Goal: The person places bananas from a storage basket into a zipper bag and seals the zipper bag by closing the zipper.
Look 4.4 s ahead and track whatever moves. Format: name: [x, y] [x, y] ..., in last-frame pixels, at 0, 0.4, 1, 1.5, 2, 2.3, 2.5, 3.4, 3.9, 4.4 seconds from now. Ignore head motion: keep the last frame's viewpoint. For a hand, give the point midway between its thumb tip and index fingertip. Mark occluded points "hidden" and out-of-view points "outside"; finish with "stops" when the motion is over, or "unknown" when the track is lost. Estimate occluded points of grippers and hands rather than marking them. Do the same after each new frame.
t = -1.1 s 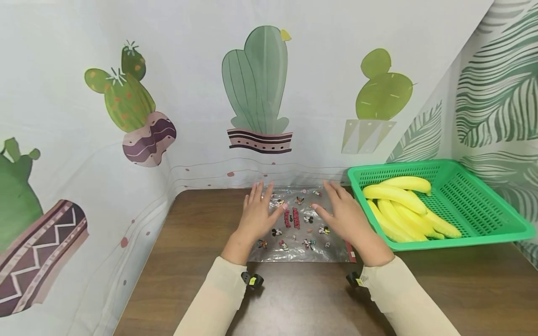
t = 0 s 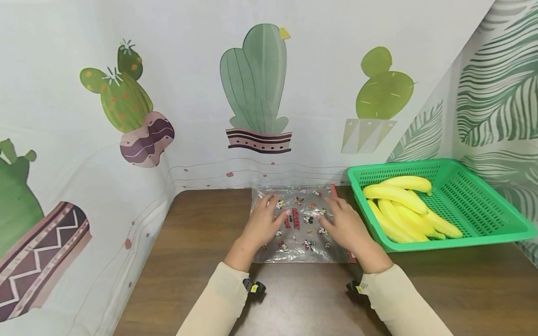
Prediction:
clear printed zipper bag with red zip: [300, 224] [300, 224] [300, 224] [300, 224] [300, 224] [299, 225] [298, 224] [291, 225] [281, 227] [273, 229]
left hand: [286, 204] [287, 206] [286, 208] [287, 210] [287, 210] [287, 211] [290, 213] [294, 217] [298, 216] [301, 217]
right hand: [325, 207] [327, 209] [331, 210] [334, 210] [336, 210] [337, 212] [337, 213] [334, 211] [326, 214] [319, 216]

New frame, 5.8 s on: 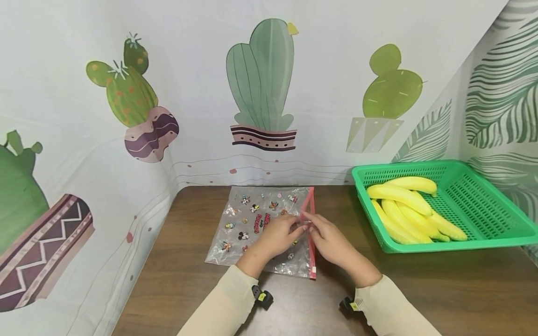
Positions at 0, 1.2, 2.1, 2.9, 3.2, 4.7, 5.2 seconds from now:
clear printed zipper bag with red zip: [266, 229] [262, 229] [264, 226] [270, 223] [272, 221] [276, 217] [277, 218]
left hand: [307, 226] [298, 226] [299, 222] [288, 208] [287, 202] [280, 203] [284, 201]
right hand: [308, 220] [309, 224] [309, 223] [318, 218] [321, 217] [328, 216] [327, 214]

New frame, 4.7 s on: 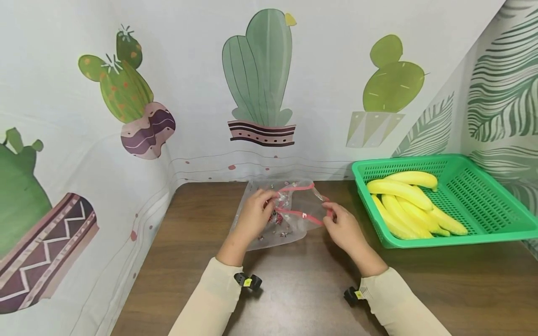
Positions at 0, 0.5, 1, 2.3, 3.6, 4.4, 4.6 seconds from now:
right hand: [328, 212] [327, 210] [327, 207] [334, 196] [365, 188] [378, 186] [380, 186]

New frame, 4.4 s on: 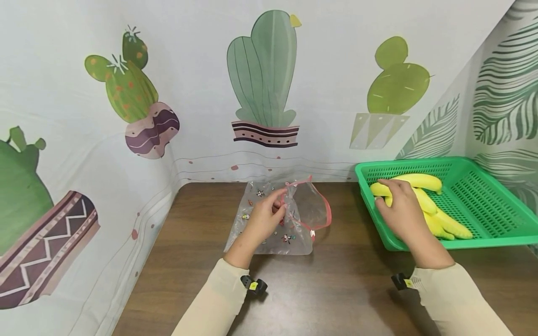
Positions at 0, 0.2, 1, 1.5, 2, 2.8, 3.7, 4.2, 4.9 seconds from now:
yellow banana: [405, 192] [405, 192] [405, 192] [405, 192] [404, 192] [404, 195] [399, 203] [398, 204] [398, 198]
right hand: [382, 189] [384, 188] [392, 189] [396, 191] [400, 193] [404, 195] stops

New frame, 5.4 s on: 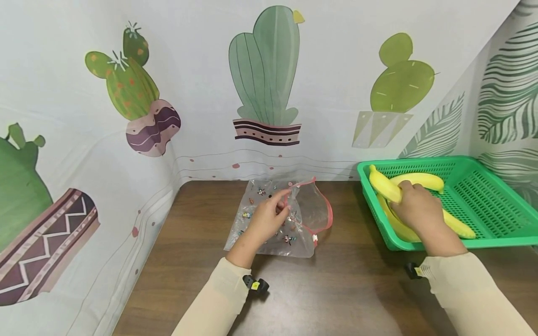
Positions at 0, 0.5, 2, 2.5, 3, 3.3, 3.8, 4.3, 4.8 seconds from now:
yellow banana: [398, 195] [395, 193] [368, 201] [355, 208] [346, 215] [342, 218] [336, 220] [330, 222] [325, 224]
right hand: [400, 195] [396, 193] [369, 201] [358, 211] [346, 217] [340, 221] [335, 222] [329, 224] [329, 225]

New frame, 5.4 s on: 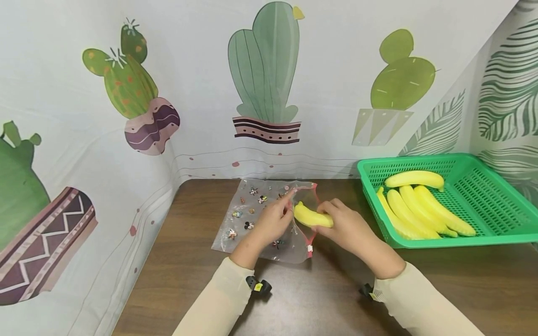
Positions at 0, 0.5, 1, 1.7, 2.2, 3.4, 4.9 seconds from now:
clear printed zipper bag with red zip: [269, 219] [265, 219] [264, 219] [263, 219] [263, 219] [263, 219] [257, 218]
yellow banana: [315, 219] [307, 222] [301, 219] [291, 216] [287, 217] [288, 218] [283, 219]
right hand: [319, 223] [314, 226] [309, 224] [301, 228] [302, 225] [306, 224] [328, 211]

